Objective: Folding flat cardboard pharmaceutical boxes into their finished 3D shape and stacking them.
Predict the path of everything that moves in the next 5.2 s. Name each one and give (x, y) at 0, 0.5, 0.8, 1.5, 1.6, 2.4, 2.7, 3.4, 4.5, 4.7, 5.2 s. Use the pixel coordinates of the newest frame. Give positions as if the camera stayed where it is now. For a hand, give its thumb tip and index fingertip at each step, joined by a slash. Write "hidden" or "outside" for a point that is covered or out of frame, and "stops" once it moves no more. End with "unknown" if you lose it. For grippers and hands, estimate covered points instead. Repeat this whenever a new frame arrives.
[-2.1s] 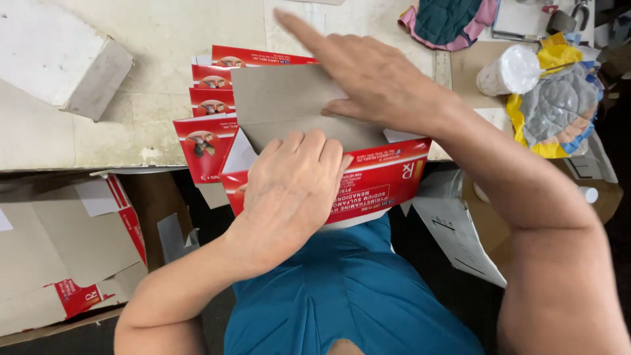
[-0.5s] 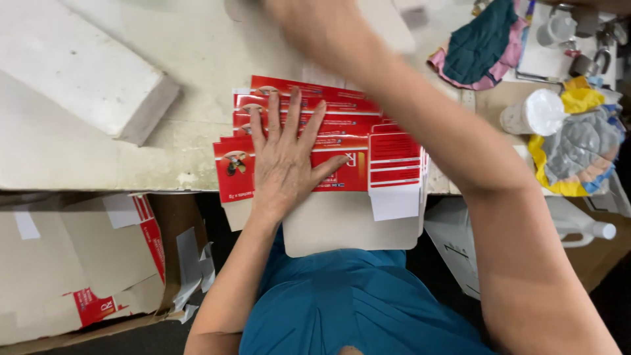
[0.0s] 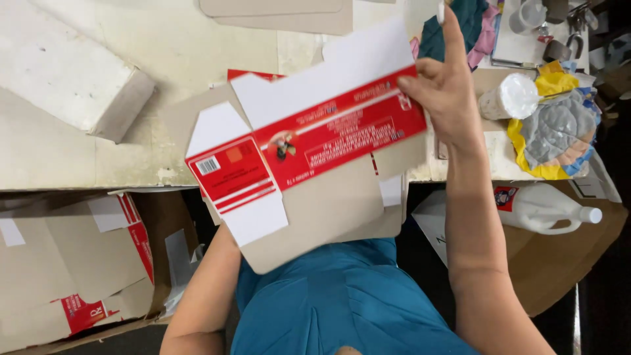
red and white cardboard medicine box: (311, 153) (371, 165) (376, 163) (319, 158) (314, 159) (323, 162) (324, 162) (320, 161) (318, 170) (324, 174) (343, 169)
left hand: (256, 134)/(240, 101) (276, 122)/(262, 81) (281, 121)/(272, 89) (177, 121)/(225, 97) (214, 127)/(217, 96) (290, 170)/(238, 116) (292, 170)/(241, 117) (294, 168)/(241, 121) (313, 117)/(328, 59) (319, 139)/(322, 98) (364, 176)/(346, 175)
right hand: (408, 79)/(458, 4) (513, 125)/(592, 37) (516, 130)/(573, 34) (370, 124)/(441, 75) (359, 130)/(424, 79) (469, 103)/(484, 70) (526, 111)/(541, 78) (442, 108)/(440, 96) (415, 131)/(477, 99) (360, 184)/(387, 96) (334, 127)/(303, 50)

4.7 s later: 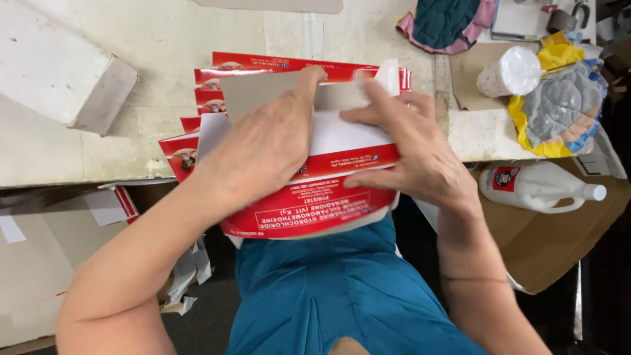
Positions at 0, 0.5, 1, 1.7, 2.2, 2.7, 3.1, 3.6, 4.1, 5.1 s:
red and white cardboard medicine box: (311, 163) (331, 158) (313, 176) (292, 170) (297, 161) (297, 161) (297, 161) (297, 161) (297, 161) hidden
red and white cardboard medicine box: outside outside outside hidden hidden outside (240, 120) (337, 160) (350, 172) (293, 146)
left hand: (304, 126)/(306, 82) (352, 164)/(333, 163) (307, 162)/(305, 149) (329, 172)/(297, 95) (334, 164)/(297, 84) (328, 163)/(289, 83) (288, 138)/(254, 73) (250, 113)/(237, 74) (237, 111)/(244, 95) (238, 133)/(202, 90)
right hand: (350, 173)/(373, 77) (321, 113)/(280, 30) (422, 98)/(400, 17) (360, 87)/(358, 44) unknown

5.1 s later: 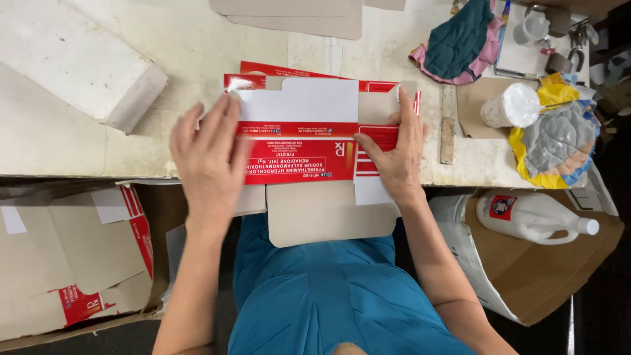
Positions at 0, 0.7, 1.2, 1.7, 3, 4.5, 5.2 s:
red and white cardboard medicine box: (315, 158) (311, 162) (313, 161) (309, 162) (325, 169) (307, 172) (310, 170)
left hand: (254, 143)/(227, 101) (295, 169)/(237, 117) (296, 169)/(241, 117) (296, 165)/(238, 125) (330, 146)/(328, 118) (293, 147)/(276, 135) (327, 146)/(298, 91)
right hand: (357, 138)/(405, 93) (435, 108)/(415, 93) (433, 87)/(427, 76) unknown

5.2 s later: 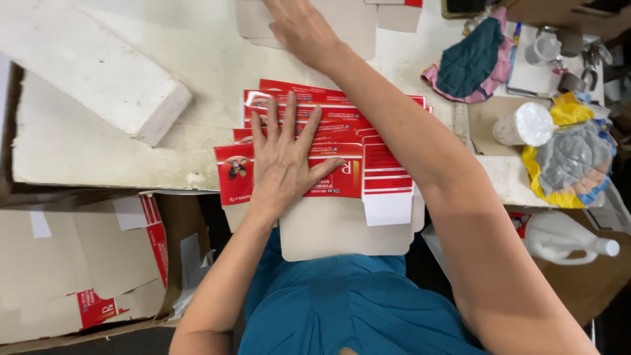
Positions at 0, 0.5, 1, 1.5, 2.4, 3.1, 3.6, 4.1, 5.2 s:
red and white cardboard medicine box: (330, 20) (304, 3) hidden (317, 169) (387, 196) (318, 188) (378, 173) (385, 171) (336, 192)
left hand: (341, 161)/(315, 109) (339, 157)/(310, 106) (337, 159)/(309, 108) (272, 141)/(269, 121) (268, 137)/(271, 122) (240, 151)/(222, 113) (307, 186)/(249, 141) (306, 184)/(257, 139) (305, 176)/(257, 157)

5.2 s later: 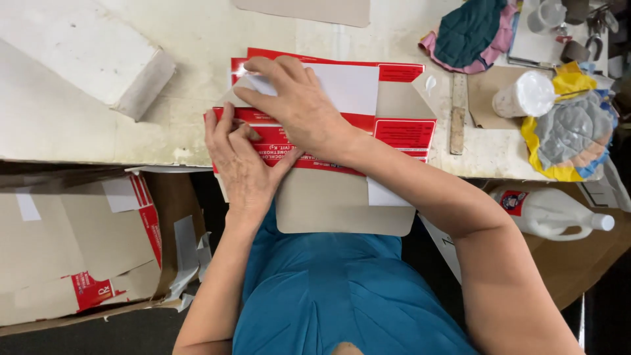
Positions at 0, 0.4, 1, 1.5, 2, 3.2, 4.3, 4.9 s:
red and white cardboard medicine box: (325, 146) (316, 159) (337, 167) (352, 173) (351, 181) (316, 175) hidden hidden
stack of folded red medicine boxes: (320, 65) (320, 65) (320, 65) (320, 65) (320, 65) (316, 166) (327, 80) (310, 96)
left hand: (300, 150)/(249, 127) (301, 163)/(292, 122) (348, 176)/(327, 162) (373, 170)/(354, 170) (362, 161)/(345, 160) (307, 177)/(286, 123) (278, 131)/(236, 98) (281, 144)/(233, 128)
right hand: (270, 112)/(240, 89) (385, 134)/(438, 85) (366, 178)/(367, 102) (336, 114)/(294, 66) (463, 72)/(486, 17) (347, 176)/(326, 89) (350, 112)/outside (353, 35)/outside

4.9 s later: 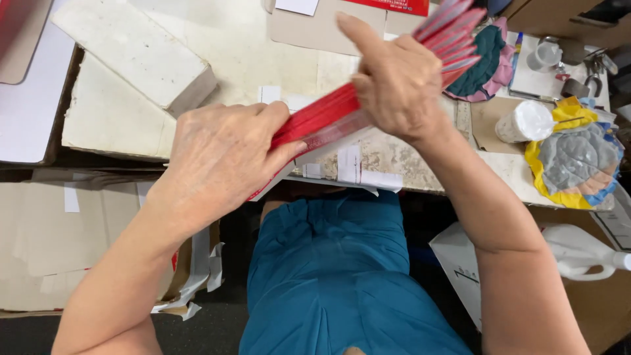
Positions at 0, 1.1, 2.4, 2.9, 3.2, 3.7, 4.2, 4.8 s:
stack of folded red medicine boxes: (330, 116) (240, 124) (272, 87) (285, 91) (285, 92) (286, 96) (283, 98) (284, 86)
left hand: (305, 147)/(268, 133) (217, 177)/(122, 59) (255, 126)/(188, 35) (263, 112)/(218, 83) (263, 117)/(216, 86) (264, 119)/(219, 87) (263, 121)/(218, 96) (239, 147)/(157, 68)
right hand: (367, 68)/(354, 24) (398, 145)/(403, 16) (360, 125)/(369, 5) (360, 120)/(374, 10) (359, 125)/(372, 14) (358, 126)/(373, 16) stops

